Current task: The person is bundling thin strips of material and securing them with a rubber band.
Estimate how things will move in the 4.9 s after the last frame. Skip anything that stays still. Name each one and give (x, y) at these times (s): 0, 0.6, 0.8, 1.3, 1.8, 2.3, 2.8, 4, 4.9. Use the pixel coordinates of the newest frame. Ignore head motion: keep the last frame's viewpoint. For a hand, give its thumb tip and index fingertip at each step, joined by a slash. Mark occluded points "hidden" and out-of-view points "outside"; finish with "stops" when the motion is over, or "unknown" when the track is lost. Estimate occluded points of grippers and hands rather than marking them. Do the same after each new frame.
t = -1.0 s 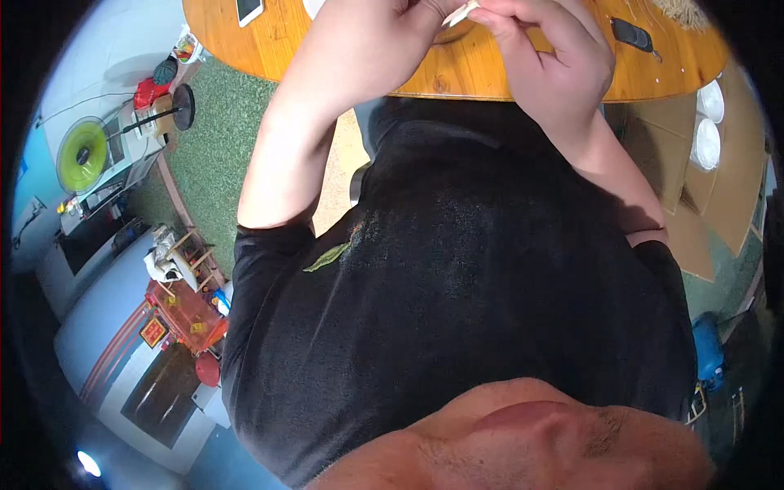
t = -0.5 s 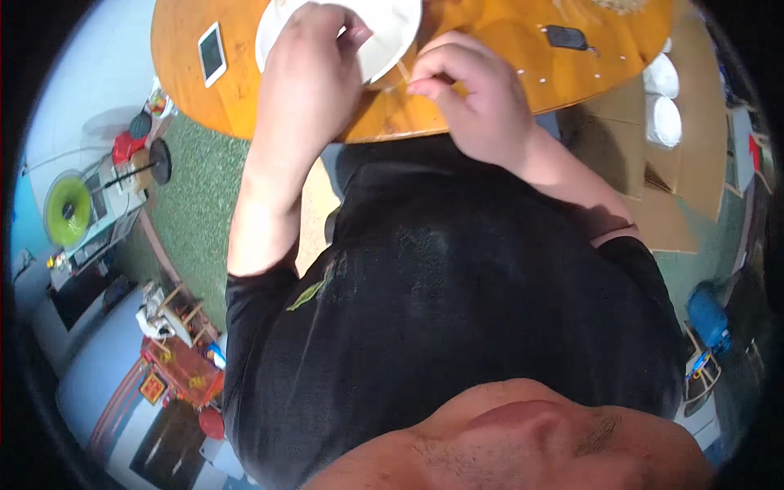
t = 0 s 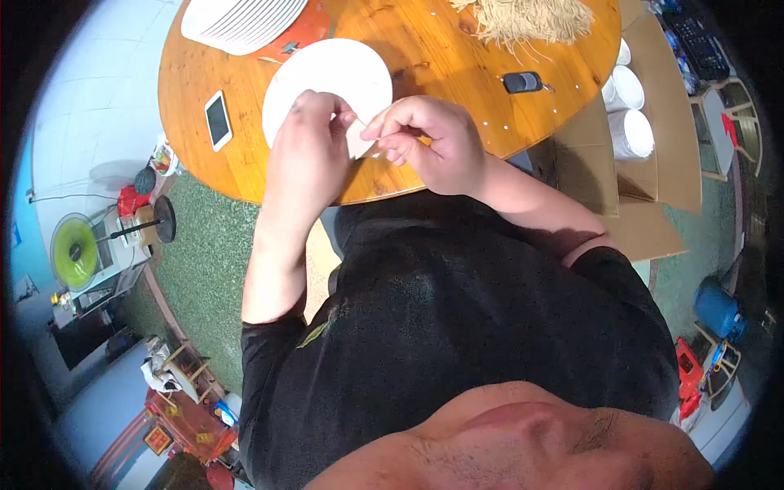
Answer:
white paper bucket: (327, 98) (325, 110) (329, 106) (344, 104) (344, 141) (332, 164) (327, 162) (331, 157) (325, 159)
thin beige string: (363, 124) (371, 135) (375, 119) (377, 135) (384, 119) (385, 127) (395, 111) (399, 127) (397, 127)
left hand: (342, 117)/(340, 115) (354, 123)/(345, 122) (358, 122)/(346, 120) (356, 139)/(354, 132) (367, 124)/(367, 114) (396, 125)/(387, 112) (386, 147)/(377, 133) (389, 142)/(382, 148) (379, 139)/(374, 142)
right hand: (386, 136)/(392, 139) (386, 144)/(390, 143) (394, 122)/(392, 111) (406, 130)/(406, 134) (403, 108)/(394, 112) (401, 122)/(402, 125) (406, 118)/(399, 125) (407, 126)/(406, 118) (411, 128)/(414, 120)

